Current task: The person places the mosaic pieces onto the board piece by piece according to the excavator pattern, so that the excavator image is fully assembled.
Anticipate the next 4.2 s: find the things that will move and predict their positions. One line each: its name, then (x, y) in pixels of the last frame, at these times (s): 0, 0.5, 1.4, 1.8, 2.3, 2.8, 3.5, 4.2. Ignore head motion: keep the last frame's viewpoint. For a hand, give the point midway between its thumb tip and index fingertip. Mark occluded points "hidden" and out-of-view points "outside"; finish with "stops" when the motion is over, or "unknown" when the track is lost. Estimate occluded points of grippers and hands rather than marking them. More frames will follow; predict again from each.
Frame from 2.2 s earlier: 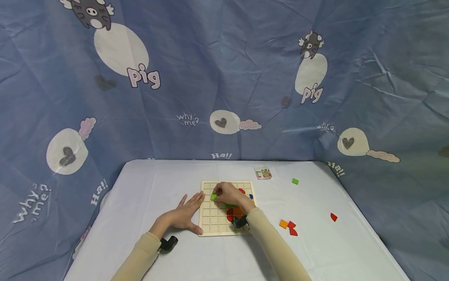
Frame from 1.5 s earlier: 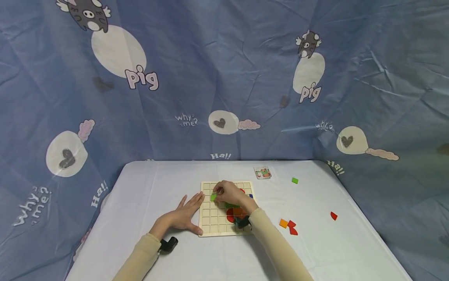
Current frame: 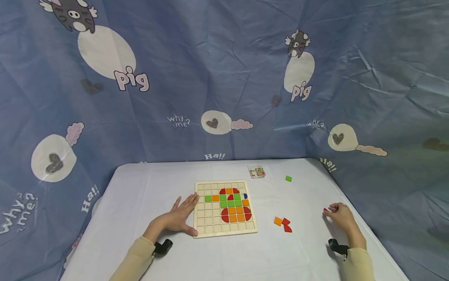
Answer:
red quarter-circle tile: (326, 210) (323, 210) (321, 210) (318, 209) (293, 204) (244, 199) (205, 199) (201, 199)
right hand: (323, 210) (319, 212) (316, 210) (314, 212) (290, 206) (240, 200) (202, 199) (197, 199)

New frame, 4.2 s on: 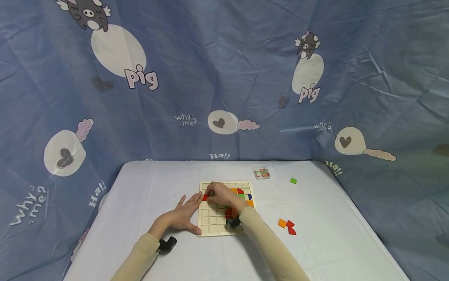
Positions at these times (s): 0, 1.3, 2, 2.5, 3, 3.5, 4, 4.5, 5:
green square tile: (293, 180) (293, 180) (293, 180) (293, 180) (294, 181) (293, 181) (293, 183) (290, 185) (258, 192)
right hand: (201, 198) (219, 192) (270, 201) (291, 188) (290, 182) (290, 182) (289, 185) (286, 186) (254, 194)

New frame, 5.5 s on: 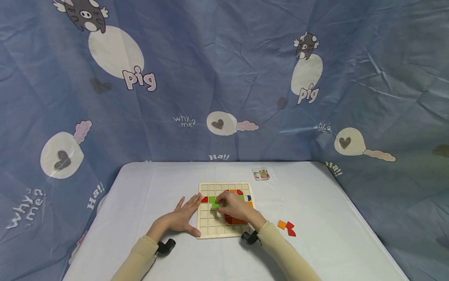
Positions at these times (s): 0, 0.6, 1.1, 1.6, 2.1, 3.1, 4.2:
green square tile: (215, 206) (205, 207) stops
orange square tile: (282, 225) (282, 225) (282, 225) (282, 225) (280, 224) (275, 222) (205, 216)
right hand: (211, 207) (201, 207) (199, 207) (207, 205) (244, 216) (270, 223) (201, 216)

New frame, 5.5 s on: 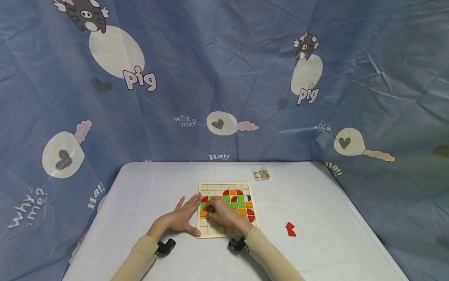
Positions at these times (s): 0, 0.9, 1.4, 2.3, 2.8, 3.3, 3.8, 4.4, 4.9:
red quarter-circle tile: (290, 226) (290, 226) (288, 224) (285, 220) (279, 213) (276, 211) (276, 212) (267, 209) (220, 217)
right hand: (200, 213) (221, 214) (277, 224) (280, 221) (274, 214) (271, 213) (272, 214) (262, 211) (216, 219)

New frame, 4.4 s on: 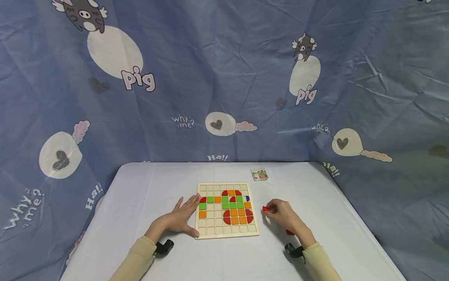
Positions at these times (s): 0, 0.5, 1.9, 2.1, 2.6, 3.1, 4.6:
red quarter-circle tile: (266, 209) (218, 218) (203, 222) stops
red quarter-circle tile: (290, 233) (290, 233) (290, 233) (290, 233) (289, 230) (289, 228) (271, 221)
right hand: (260, 211) (214, 219) (202, 222) (216, 223) (270, 223) (284, 230) (265, 223)

